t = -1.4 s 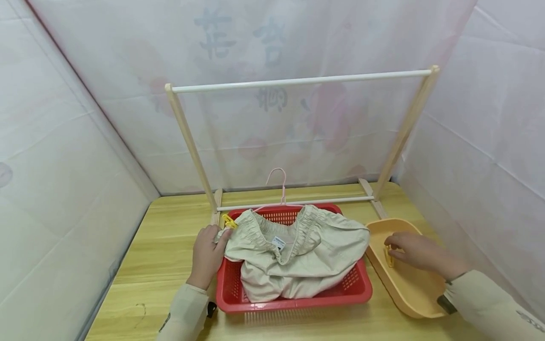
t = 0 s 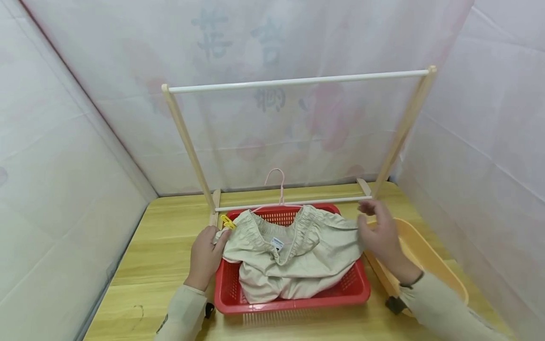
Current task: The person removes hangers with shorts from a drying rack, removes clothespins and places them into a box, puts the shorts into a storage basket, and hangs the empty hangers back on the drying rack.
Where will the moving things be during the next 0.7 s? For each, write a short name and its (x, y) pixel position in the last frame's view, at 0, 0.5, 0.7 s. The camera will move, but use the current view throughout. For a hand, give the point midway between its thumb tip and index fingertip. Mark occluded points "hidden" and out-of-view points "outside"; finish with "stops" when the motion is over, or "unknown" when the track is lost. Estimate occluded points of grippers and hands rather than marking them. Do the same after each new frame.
right hand: (370, 210) (335, 217) unknown

